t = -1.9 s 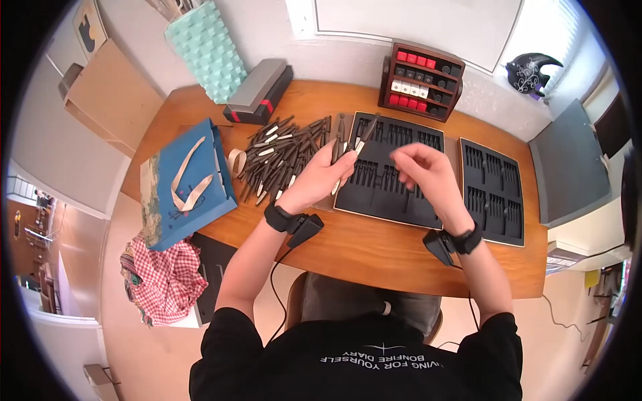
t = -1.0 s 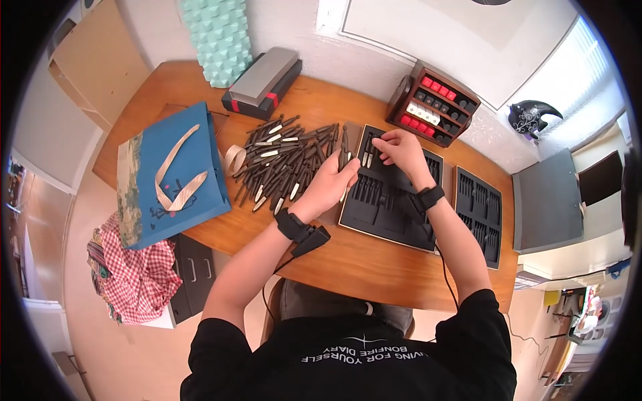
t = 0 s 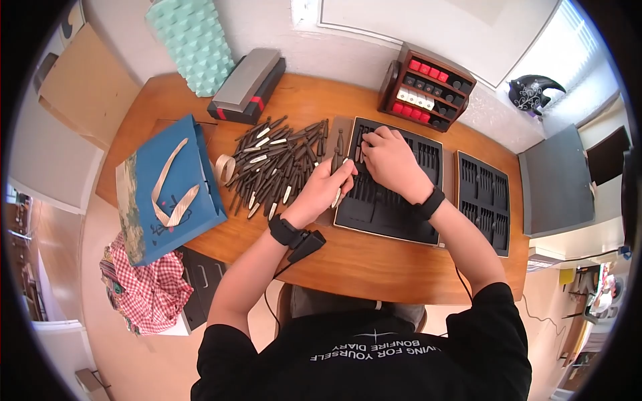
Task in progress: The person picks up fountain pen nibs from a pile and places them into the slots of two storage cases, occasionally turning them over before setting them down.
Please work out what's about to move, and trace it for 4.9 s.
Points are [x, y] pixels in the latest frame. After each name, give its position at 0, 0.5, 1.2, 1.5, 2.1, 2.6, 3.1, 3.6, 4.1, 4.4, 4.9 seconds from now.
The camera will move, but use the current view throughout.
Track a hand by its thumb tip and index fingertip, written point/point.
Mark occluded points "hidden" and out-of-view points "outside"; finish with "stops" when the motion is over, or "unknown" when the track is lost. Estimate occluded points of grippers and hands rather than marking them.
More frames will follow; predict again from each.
dark pen nib with pale tip: hidden [354, 157] [371, 147] stops
dark pen nib with pale tip: hidden hidden hidden hidden hidden hidden [346, 193] [349, 190] [360, 175] [366, 166] [379, 144]
bunch of dark pen nibs: [338, 165] [343, 183] [338, 183] [338, 184] [339, 184] [341, 184] [339, 173] [341, 172] [341, 174] [340, 173] [334, 171]
left hand: [351, 161]/[353, 174] [356, 169]/[359, 186] [352, 165]/[357, 182] [354, 166]/[358, 183] [354, 167]/[358, 183] [356, 168]/[359, 186] [350, 160]/[356, 187] [350, 160]/[360, 185] [357, 168]/[362, 184] [353, 166]/[358, 184] [346, 161]/[358, 177]
right hand: [369, 156]/[369, 150] [368, 144]/[358, 142] [370, 131]/[375, 136] [382, 149]/[378, 132] [375, 158]/[374, 135] [384, 153]/[377, 141] [361, 175]/[358, 172] [361, 172]/[359, 171] [378, 154]/[374, 155] [379, 151]/[376, 152] [393, 130]/[389, 130]

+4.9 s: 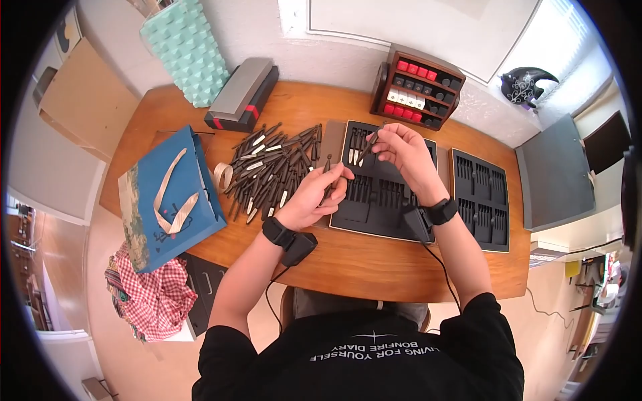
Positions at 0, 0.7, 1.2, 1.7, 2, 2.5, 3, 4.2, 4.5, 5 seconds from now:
dark pen nib with pale tip: hidden hidden hidden hidden hidden [341, 183] [355, 159] [374, 149] stops
bunch of dark pen nibs: [327, 174] [329, 172] [330, 171] [326, 172] [330, 188] [320, 199] [318, 177] [328, 174] [329, 174] [343, 186]
left hand: [338, 164]/[351, 179] [345, 169]/[349, 180] [345, 169]/[350, 181] [343, 168]/[348, 183] [341, 166]/[349, 186] [339, 174]/[349, 189] [334, 161]/[335, 180] [345, 166]/[336, 192] [341, 163]/[339, 191] [342, 172]/[349, 189]
right hand: [383, 131]/[379, 131] [383, 128]/[381, 127] [378, 145]/[381, 139] [374, 154]/[371, 151] [378, 154]/[370, 151] [356, 164]/[351, 164] [380, 151]/[373, 153] [381, 145]/[384, 137] [380, 154]/[379, 151] [371, 165]/[360, 159]

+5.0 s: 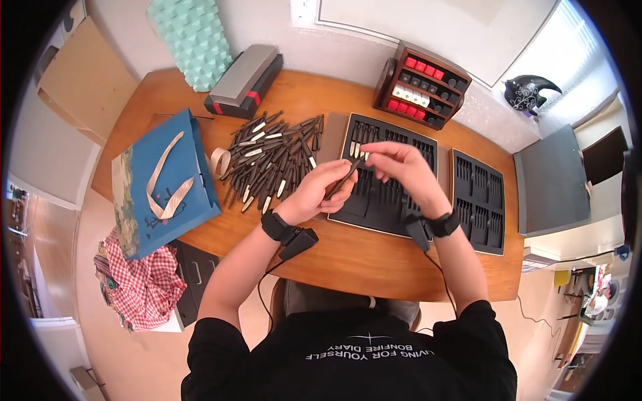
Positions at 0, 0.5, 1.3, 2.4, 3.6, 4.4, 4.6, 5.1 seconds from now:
bunch of dark pen nibs: [346, 176] [383, 143] stops
bunch of dark pen nibs: hidden hidden hidden [300, 139] [356, 195] [344, 195] stops
left hand: [345, 163]/[351, 180] [347, 162]/[351, 185] [347, 161]/[351, 183] [325, 130]/[302, 119] [383, 169]/[369, 186] [359, 160]/[352, 178] stops
right hand: [374, 158]/[364, 151] [402, 132]/[397, 135] [396, 149]/[393, 142] [439, 212]/[432, 203] [421, 162]/[408, 160] [392, 139]/[392, 143] [395, 147]/[397, 145] [399, 150]/[395, 147]

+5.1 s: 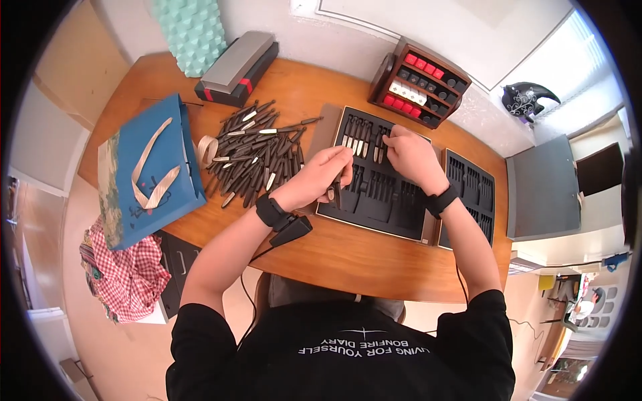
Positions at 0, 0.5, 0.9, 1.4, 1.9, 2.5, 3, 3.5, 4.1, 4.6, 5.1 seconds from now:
dark pen nib with pale tip: hidden [337, 184] [364, 163] [358, 173] [392, 157] [389, 148] stops
dark pen nib with pale tip: hidden hidden hidden [335, 192] [338, 191] [337, 191] [339, 192] [343, 205] [400, 155] [393, 150] [394, 149]
bunch of dark pen nibs: [334, 188] [331, 185] [330, 183] [331, 174] stops
left hand: [351, 154]/[346, 173] [344, 147]/[345, 167] [346, 145]/[349, 166] [353, 154]/[350, 163] [347, 145]/[346, 163] [347, 147]/[346, 165] [348, 149]/[347, 167] [350, 149]/[349, 167] [344, 143]/[345, 164] stops
right hand: [392, 147]/[389, 143] [350, 191]/[343, 173] [371, 163]/[373, 161] [371, 179]/[372, 172] [388, 151]/[388, 148] [396, 146]/[401, 140] [395, 149]/[393, 145] [344, 195]/[347, 186] [406, 144]/[402, 147] [399, 143]/[405, 144] [397, 154]/[401, 157]

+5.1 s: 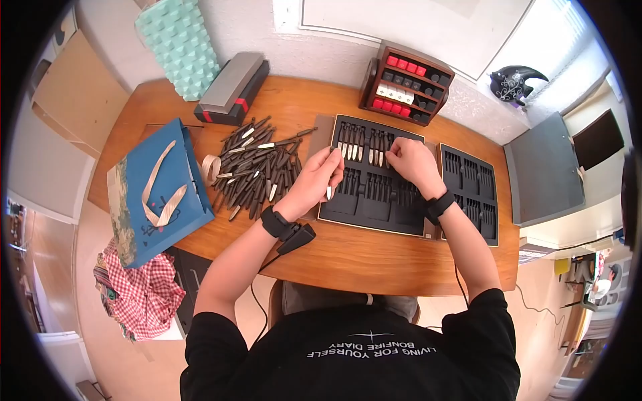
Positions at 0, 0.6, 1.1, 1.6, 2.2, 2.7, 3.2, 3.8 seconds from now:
bunch of dark pen nibs: [329, 175] [331, 176] [330, 177] [331, 177] [331, 177] [351, 182] [397, 155] [392, 151]
right hand: [391, 154]/[396, 157] [389, 156]/[394, 160] [390, 157]/[387, 144] [386, 158]/[383, 151] [391, 154]/[385, 147] [369, 175]/[363, 177] [397, 146]/[397, 146] [394, 160]/[399, 148]

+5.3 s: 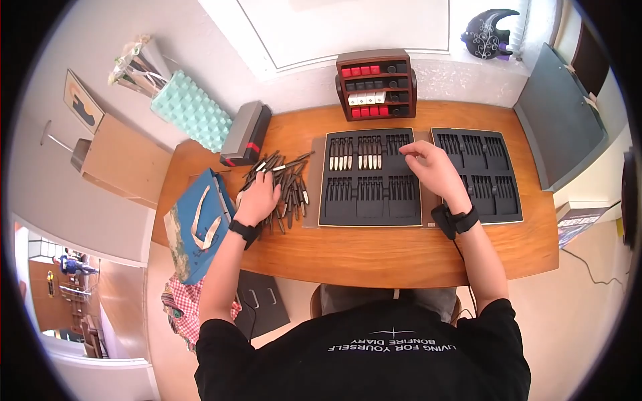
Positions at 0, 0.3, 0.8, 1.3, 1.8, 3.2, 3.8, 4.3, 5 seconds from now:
bunch of dark pen nibs: hidden [263, 168] [254, 167] [249, 164] [242, 157] [328, 168] [331, 170] [335, 175] [337, 186]
dark pen nib with pale tip: hidden hidden hidden hidden hidden [332, 159] [336, 160] [342, 164] [395, 145]
left hand: [279, 186]/[268, 176] [266, 178]/[261, 171] [260, 170]/[254, 167] [255, 165]/[251, 158] [244, 156]/[243, 151] [329, 166]/[335, 171] [333, 169]/[338, 172] [335, 173]/[344, 178] [343, 177]/[348, 187]
right hand: [410, 158]/[405, 149] [405, 162]/[400, 155] [403, 164]/[398, 158] [401, 165]/[397, 161] [399, 167]/[395, 162] [384, 137]/[396, 143] [391, 154]/[388, 145] [381, 156]/[375, 146] [394, 132]/[397, 135]

